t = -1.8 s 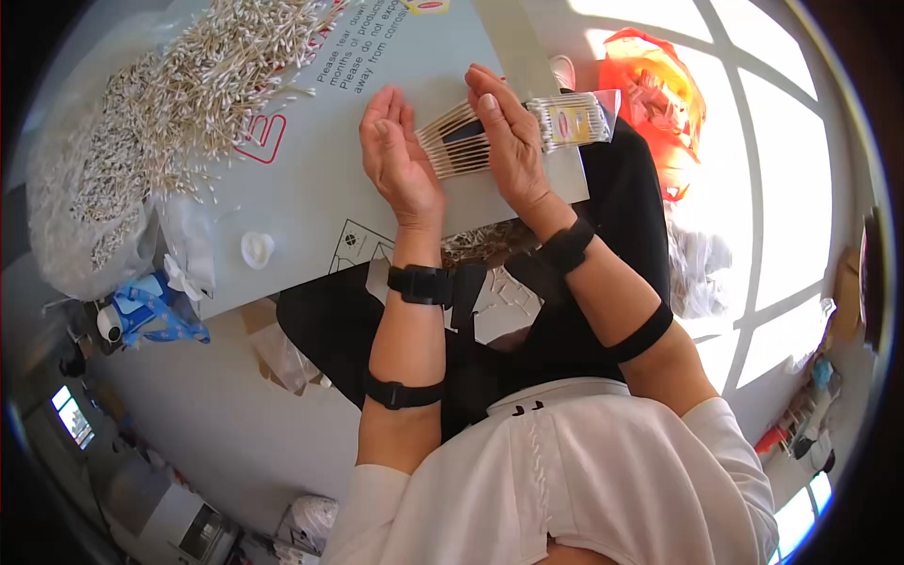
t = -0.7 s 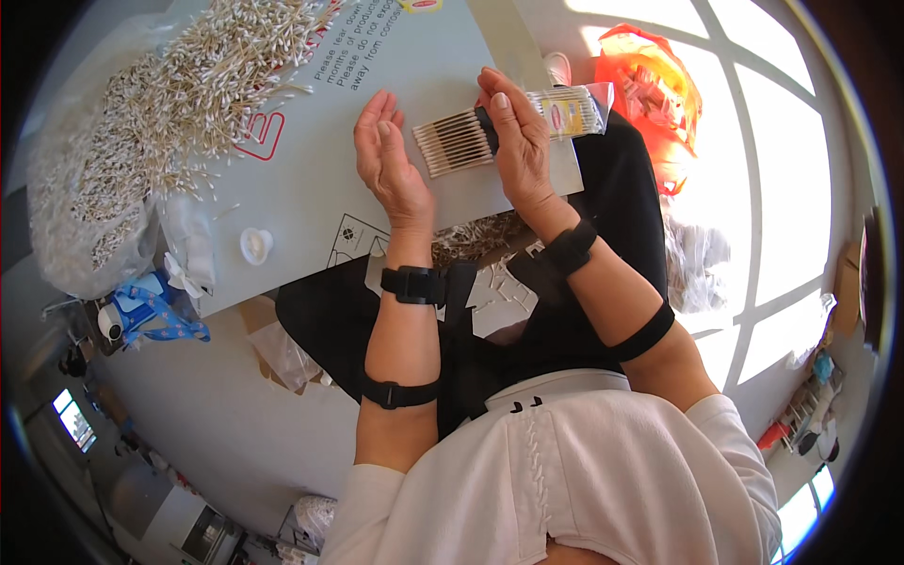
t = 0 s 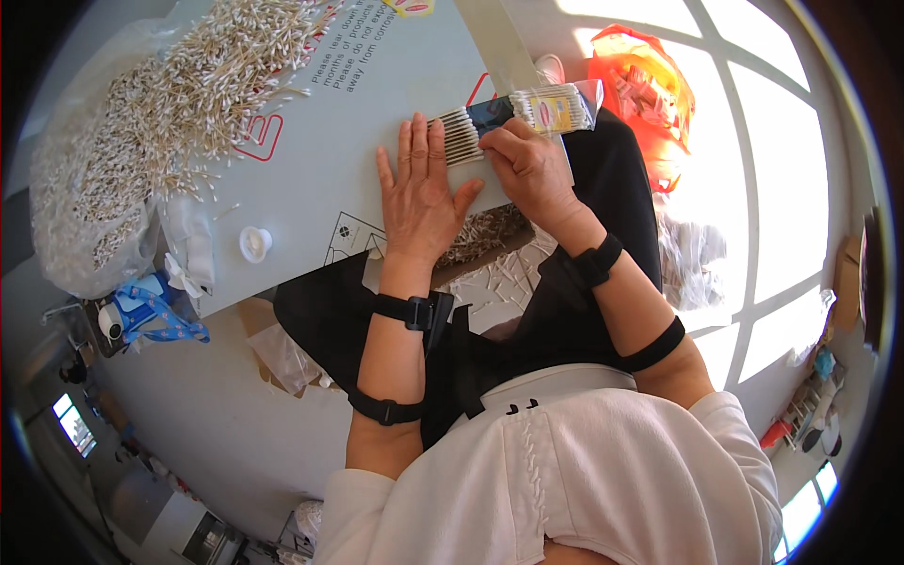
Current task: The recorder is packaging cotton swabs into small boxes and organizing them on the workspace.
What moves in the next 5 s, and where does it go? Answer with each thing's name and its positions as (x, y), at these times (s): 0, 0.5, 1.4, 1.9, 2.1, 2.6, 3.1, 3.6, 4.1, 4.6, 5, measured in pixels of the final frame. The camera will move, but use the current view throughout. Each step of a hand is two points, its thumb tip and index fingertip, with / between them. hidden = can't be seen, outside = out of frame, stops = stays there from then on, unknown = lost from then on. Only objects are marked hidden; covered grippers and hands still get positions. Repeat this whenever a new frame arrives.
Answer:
clear swab packet with yellow label: (557, 109) (557, 109) (557, 109) (557, 109) (557, 109) (557, 109) (553, 105) (551, 110) (556, 109) (577, 103) (580, 105)
bunch of wooden cotton swabs: (455, 137) (453, 138) (453, 139) (454, 140) (451, 143) (454, 136) (480, 126) (498, 120) (512, 117) (538, 111) hidden
right hand: (490, 149)/(488, 148) (487, 150)/(483, 143) (486, 146)/(479, 130) (480, 142)/(474, 122) (480, 161)/(470, 116) (483, 154)/(461, 115) (528, 123)/(526, 77) (601, 88)/(601, 72) (564, 86)/(555, 73) (576, 99)/(564, 82) (555, 95)/(554, 79)

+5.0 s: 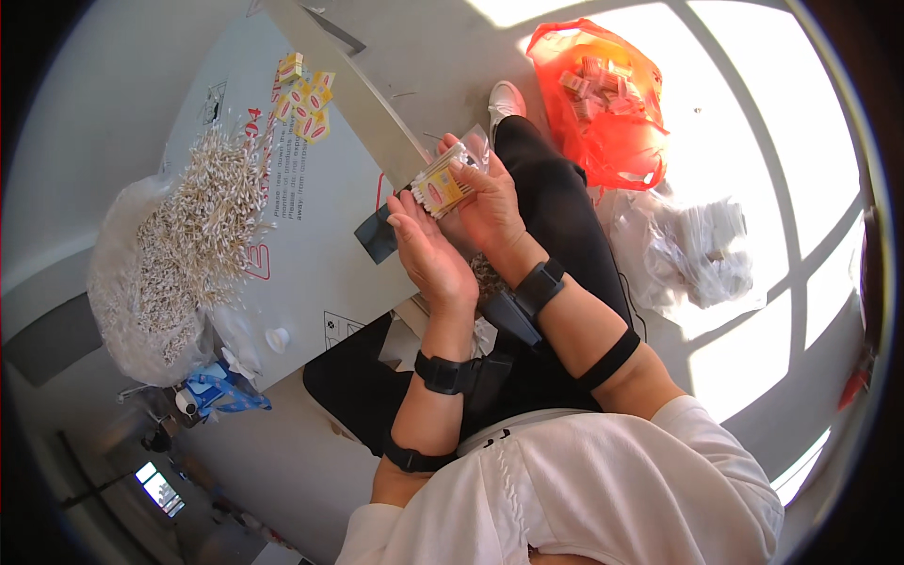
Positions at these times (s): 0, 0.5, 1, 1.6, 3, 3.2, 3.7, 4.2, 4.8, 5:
clear swab packet with yellow label: (449, 181) (464, 162) (469, 162) (464, 167) (466, 167) (465, 168) (465, 168) (499, 143) (449, 266) (423, 285)
right hand: (452, 163)/(466, 134) (437, 172)/(440, 143) (461, 142)/(456, 125) (465, 146)/(454, 136) (472, 143)/(457, 134) (468, 144)/(456, 134) (467, 146)/(456, 134) (503, 119)/(495, 112) (458, 200)/(442, 208) (443, 210)/(423, 232)

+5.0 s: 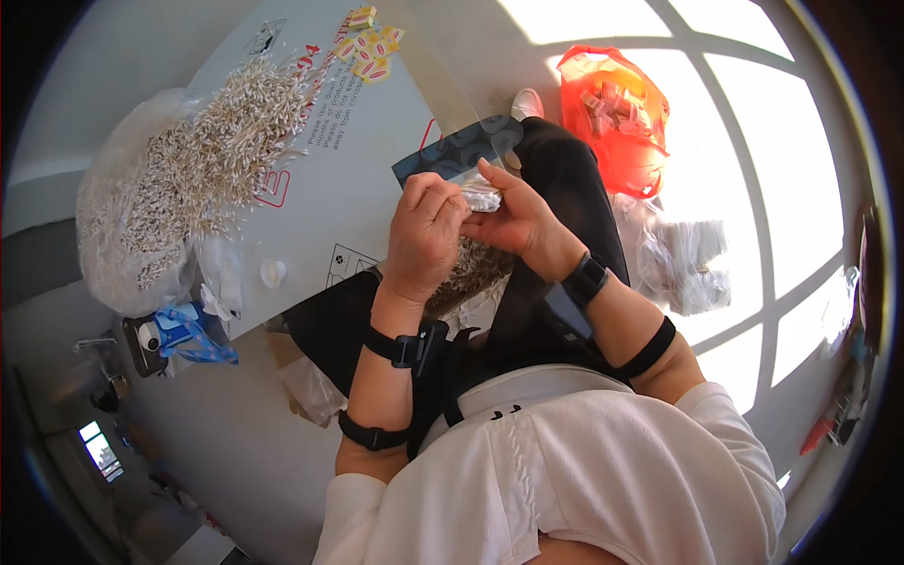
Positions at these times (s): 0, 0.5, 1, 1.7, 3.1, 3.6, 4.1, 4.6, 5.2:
clear swab packet with yellow label: (479, 195) (466, 187) (458, 187) (462, 184) (445, 179) (447, 181) (447, 183) (446, 188) (443, 181)
left hand: (463, 211)/(462, 207) (456, 197)/(454, 190) (450, 204)/(448, 191) (460, 189)/(458, 180) (446, 189)/(438, 184) (445, 186)/(441, 179) (448, 193)/(438, 189) (446, 190)/(428, 194) (443, 175)/(422, 180)
right hand: (482, 160)/(459, 178) (490, 198)/(482, 184) (495, 194)/(483, 186) (489, 186)/(472, 179) (456, 187)/(457, 180) (459, 186)/(465, 180) (456, 188)/(458, 178) (456, 189)/(464, 188) (453, 174)/(461, 170)

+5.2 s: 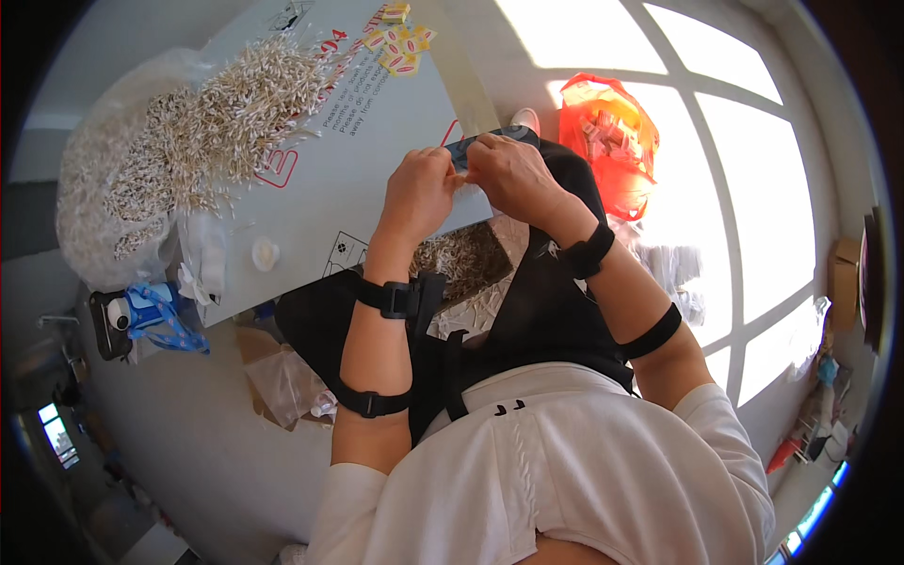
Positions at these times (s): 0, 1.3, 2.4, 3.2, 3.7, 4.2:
clear swab packet with yellow label: (462, 178) (455, 184) (446, 227) (457, 198) (464, 197) (453, 212)
left hand: (462, 172)/(441, 174) (435, 185)/(433, 180) (405, 229)/(403, 227) (456, 200)/(450, 190) (462, 199)/(456, 198) (429, 219)/(434, 217)
right hand: (472, 173)/(481, 170) (471, 180)/(481, 169) (490, 212)/(484, 187) (465, 203)/(465, 192) (472, 197)/(472, 196) (474, 208)/(477, 206)

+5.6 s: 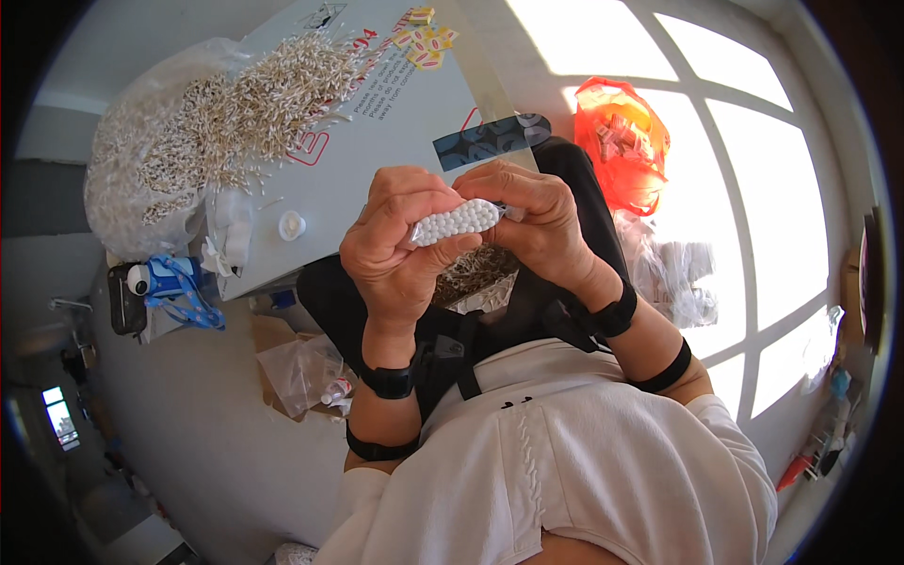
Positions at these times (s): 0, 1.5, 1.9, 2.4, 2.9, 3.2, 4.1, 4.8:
clear swab packet with yellow label: (455, 222) (454, 223) (471, 193) (462, 201) (461, 206) (461, 198) (469, 183) (462, 184)
left hand: (488, 240)/(458, 200) (489, 241)/(467, 197) (442, 233)/(462, 191) (477, 221)/(452, 184) (490, 218)/(464, 188) (485, 203)/(467, 181) (462, 177)/(462, 174) (459, 189)/(456, 171)
right hand: (470, 234)/(462, 199) (467, 232)/(461, 198) (477, 185)/(473, 160) (483, 211)/(471, 173) (477, 216)/(473, 188) (478, 207)/(475, 180) (473, 192)/(466, 180) (477, 177)/(470, 175)

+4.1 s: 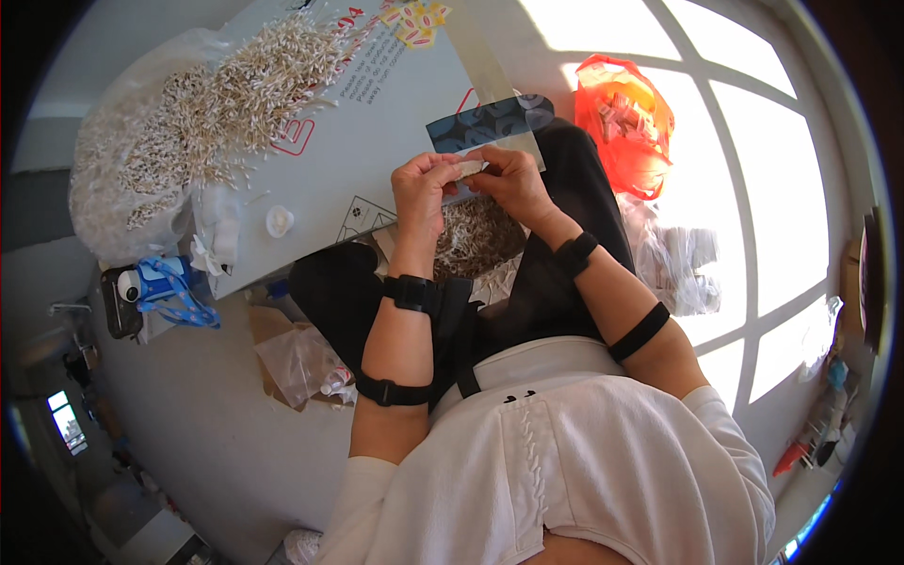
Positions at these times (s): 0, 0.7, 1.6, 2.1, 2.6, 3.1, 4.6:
clear swab packet with yellow label: (465, 169) (458, 172) (461, 173) (449, 183) (476, 183) (492, 196) (546, 130)
left hand: (457, 164)/(457, 160) (454, 178)/(451, 158) (445, 174)/(448, 165) (407, 167)/(443, 176) (484, 199)/(468, 164) (493, 219)/(488, 187) (472, 175)/(461, 158)
right hand: (469, 180)/(462, 166) (473, 164)/(466, 162) (477, 160)/(469, 160) (474, 193)/(473, 190) (481, 200)/(478, 170) (506, 193)/(494, 164) (557, 141)/(549, 149)

